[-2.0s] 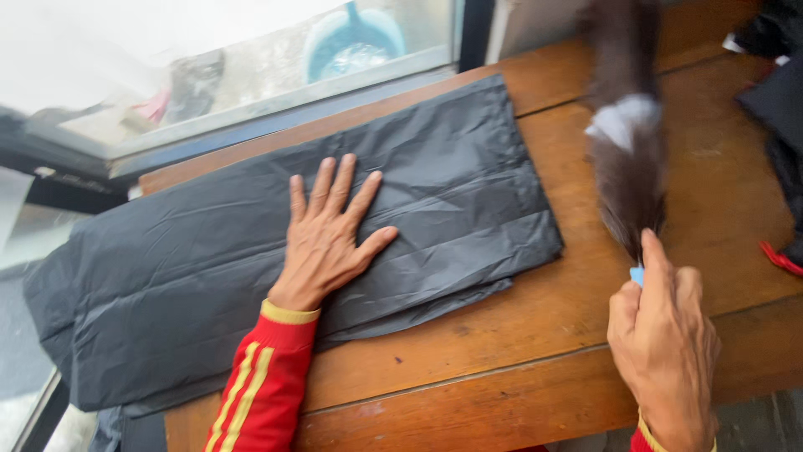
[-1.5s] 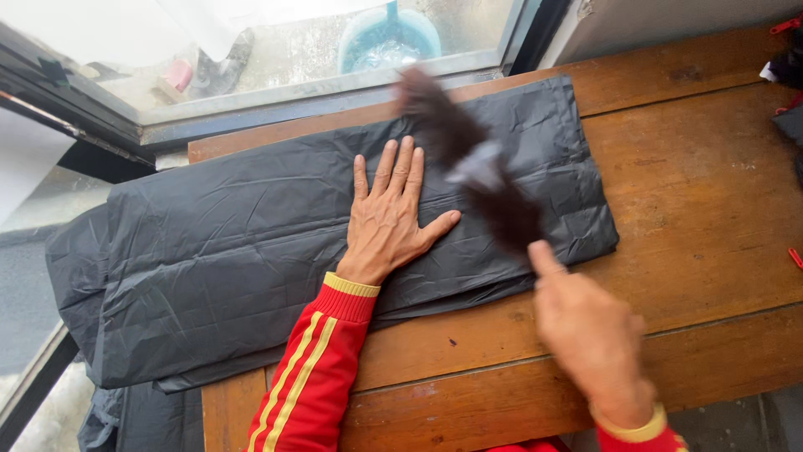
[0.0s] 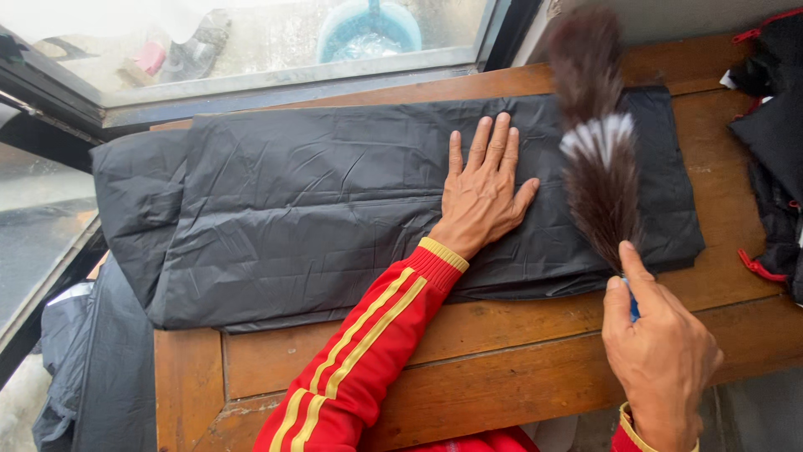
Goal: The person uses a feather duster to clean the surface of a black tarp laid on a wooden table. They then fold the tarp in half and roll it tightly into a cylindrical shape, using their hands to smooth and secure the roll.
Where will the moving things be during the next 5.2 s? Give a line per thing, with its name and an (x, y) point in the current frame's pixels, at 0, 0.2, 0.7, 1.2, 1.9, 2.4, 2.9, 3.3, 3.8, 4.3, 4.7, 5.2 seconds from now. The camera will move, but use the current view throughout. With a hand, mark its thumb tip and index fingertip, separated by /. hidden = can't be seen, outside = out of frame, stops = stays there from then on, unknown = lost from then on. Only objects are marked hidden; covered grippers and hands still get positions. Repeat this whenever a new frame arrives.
feather duster with blue handle: (605, 178) (603, 180) (564, 182) (413, 218) (386, 199) (428, 233) (448, 224) (444, 235) (212, 280) (389, 249) (195, 281) (286, 277)
left hand: (533, 182)/(511, 128) (486, 173)/(469, 128) (444, 205)/(414, 138) (402, 199)/(378, 142) (417, 230)/(386, 179) (432, 268)/(425, 212) (472, 338)/(433, 264) (454, 344)/(464, 322) (264, 335)/(289, 331) (383, 333)/(404, 341) (265, 348)/(296, 344) (291, 361)/(315, 359)
right hand: (622, 285)/(628, 247) (599, 282)/(604, 247) (575, 282)/(578, 241) (453, 316)/(447, 269) (413, 166)/(410, 129) (453, 144)/(456, 120) (485, 145)/(486, 111) (479, 151)/(475, 110) (458, 151)/(464, 115) stops

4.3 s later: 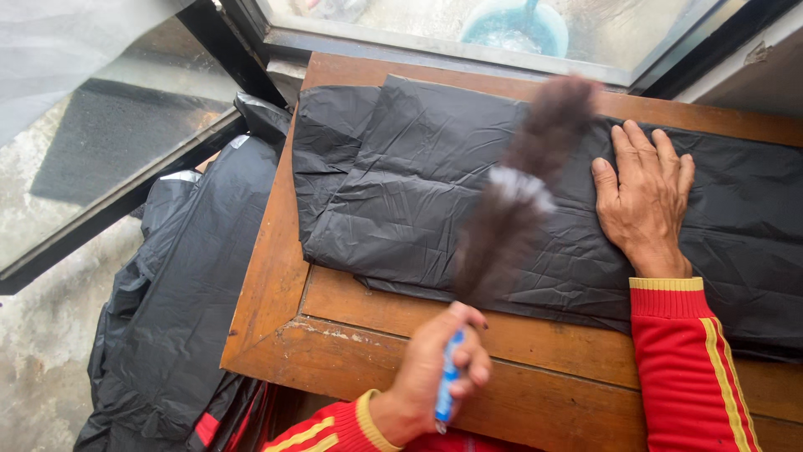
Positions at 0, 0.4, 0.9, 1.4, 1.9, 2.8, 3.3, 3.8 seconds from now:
feather duster with blue handle: (502, 232) (332, 193) (397, 222) (528, 251) (284, 202) (354, 186) (492, 186) (497, 209)
left hand: (461, 310)/(478, 326) (358, 278)/(385, 286) (368, 301)/(389, 308) (465, 327)/(484, 345) (311, 306)/(340, 310) (359, 307)/(385, 311) (491, 294)/(486, 296) (466, 172)/(447, 124)
right hand: (599, 164)/(616, 131) (594, 164)/(614, 129) (595, 166)/(614, 132) (597, 166)/(615, 129) (591, 167)/(613, 131) (511, 154)/(533, 119) (476, 236)/(496, 179) (518, 273)/(514, 222)

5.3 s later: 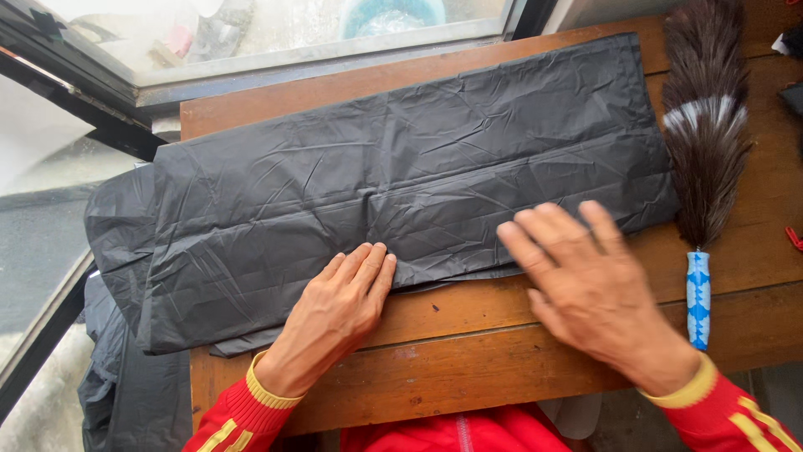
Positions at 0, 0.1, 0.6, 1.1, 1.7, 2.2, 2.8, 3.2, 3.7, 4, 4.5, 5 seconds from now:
feather duster with blue handle: (703, 161) (703, 161) (703, 161) (703, 161) (703, 161) (719, 204) (427, 184) (727, 179) (736, 180) stops
black tarp with red patch: (386, 195) (386, 195) (384, 197) (399, 236) (388, 216) (382, 216) (382, 216) (382, 216) (386, 208) (390, 207) (369, 271) (402, 239)
left hand: (378, 284)/(392, 258) (377, 284)/(389, 259) (328, 288)/(340, 245) (299, 331)/(323, 284) (382, 345)/(399, 284) (373, 297)/(337, 233) (374, 336)/(360, 249) (374, 341)/(386, 284) (370, 283)/(374, 289) (341, 284)/(353, 267) (246, 355)/(281, 304) (294, 206)/(279, 189)
right hand: (541, 281)/(509, 226) (507, 267)/(469, 238) (483, 230)/(468, 220) (517, 269)/(502, 278) (648, 276)/(671, 230) (713, 285)/(706, 286) (535, 269)/(531, 235) (709, 293)/(739, 269) (519, 287)/(503, 240) (577, 249)/(529, 219) (586, 287)/(546, 254) (511, 193)/(515, 151)

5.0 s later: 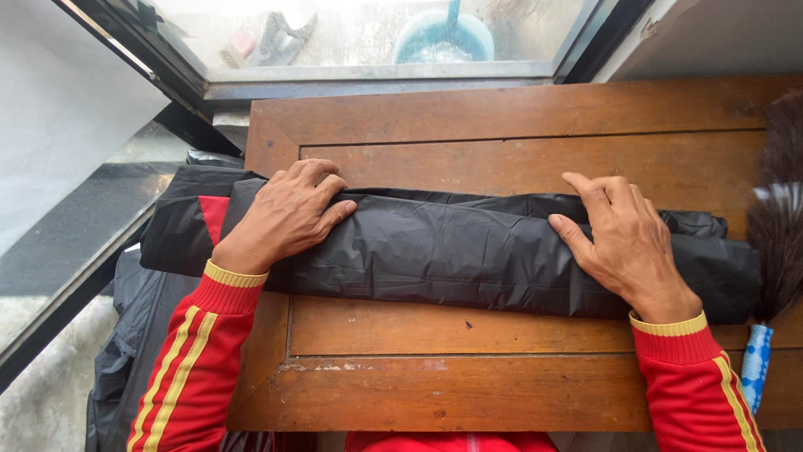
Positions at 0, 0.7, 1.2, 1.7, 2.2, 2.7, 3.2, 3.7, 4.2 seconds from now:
feather duster with blue handle: (780, 239) (780, 239) (780, 239) (780, 239) (780, 239) (780, 239) (722, 224) (524, 226) (486, 229)
black tarp with red patch: (452, 251) (447, 259) (446, 255) (360, 235) (359, 220) (361, 217) (353, 215) (349, 213) (346, 214)
left hand: (353, 207)/(340, 190) (347, 265)/(335, 206) (362, 247)/(351, 192) (321, 221)/(307, 190) (376, 196)/(372, 152) (473, 193)/(476, 165) (463, 177)/(456, 169) (448, 169)/(441, 162) (436, 174)/(439, 163)
right hand: (559, 222)/(567, 183) (559, 263)/(566, 206) (559, 218)/(571, 183) (548, 254)/(569, 203) (539, 249)/(561, 201) (663, 262)/(719, 221) (692, 302)/(722, 254) (548, 292)/(538, 243) (515, 292)/(504, 245)

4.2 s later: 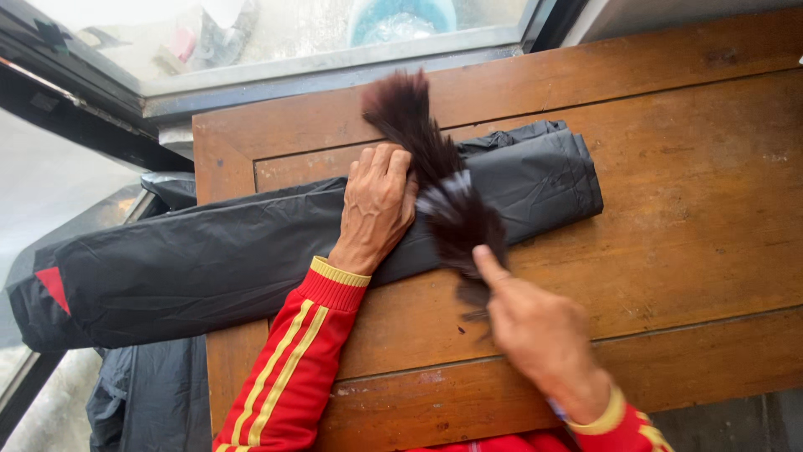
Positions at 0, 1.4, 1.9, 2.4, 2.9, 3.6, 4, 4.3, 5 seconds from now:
feather duster with blue handle: (467, 232) (646, 204) (584, 210) (539, 218) (442, 230) (453, 242) (481, 223) (424, 220) (362, 257)
black tarp with red patch: (311, 241) (451, 222) (436, 225) (434, 225) (436, 222) (462, 215) (510, 200) (456, 217) (456, 217)
left hand: (406, 180)/(407, 167) (469, 195)/(463, 163) (437, 165)/(429, 165) (430, 155)/(421, 161) (424, 149)/(422, 143) (480, 311)/(460, 251) (466, 288)/(464, 245) (431, 256)/(416, 237) (362, 301)/(355, 299)
right hand: (505, 296)/(488, 246) (647, 275)/(642, 230) (591, 277)/(584, 232) (555, 285)/(549, 236) (450, 278)/(446, 236) (478, 159)/(474, 142) (541, 144)/(553, 137) (484, 170)/(483, 142) (413, 194)/(402, 153)

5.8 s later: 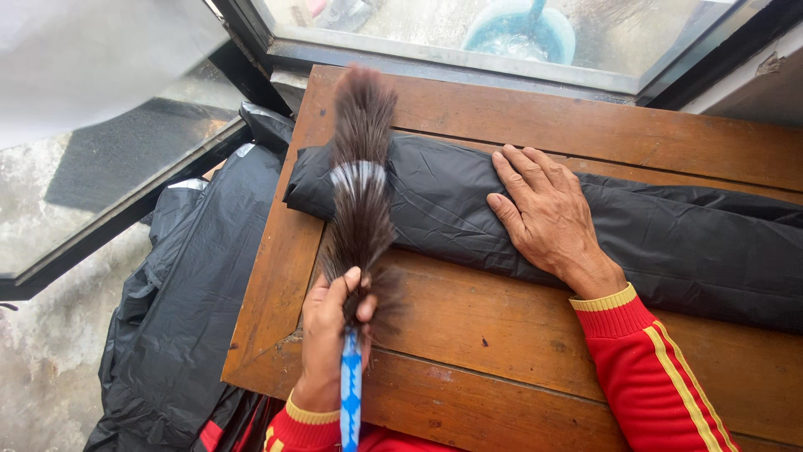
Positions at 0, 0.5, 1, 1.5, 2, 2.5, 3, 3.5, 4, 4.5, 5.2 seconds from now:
feather duster with blue handle: (359, 232) (448, 271) (445, 244) (539, 236) (534, 236) (533, 243) (527, 246) (525, 248) (523, 249) (502, 254) (546, 271)
black tarp with red patch: (565, 229) (565, 229) (565, 229) (565, 229) (565, 229) (565, 229) (565, 229) (565, 229) (565, 229) (527, 228) (501, 251)
left hand: (355, 272)/(353, 277) (438, 313)/(418, 336) (452, 286)/(449, 314) (523, 245)/(523, 205) (398, 172)/(382, 129) (396, 174)/(373, 129) (521, 252)/(498, 179) (379, 185)/(342, 132) (340, 158)/(325, 119) (482, 184)/(477, 152) (452, 260)/(437, 196)
right hand: (492, 198)/(496, 156) (506, 200)/(512, 169) (534, 185)/(529, 149) (541, 191)/(561, 140) (538, 194)/(548, 146) (537, 196)/(541, 154) (533, 197)/(529, 163) (528, 200)/(524, 167) (519, 197)/(516, 162) (498, 215)/(514, 170) (525, 249)/(539, 172)

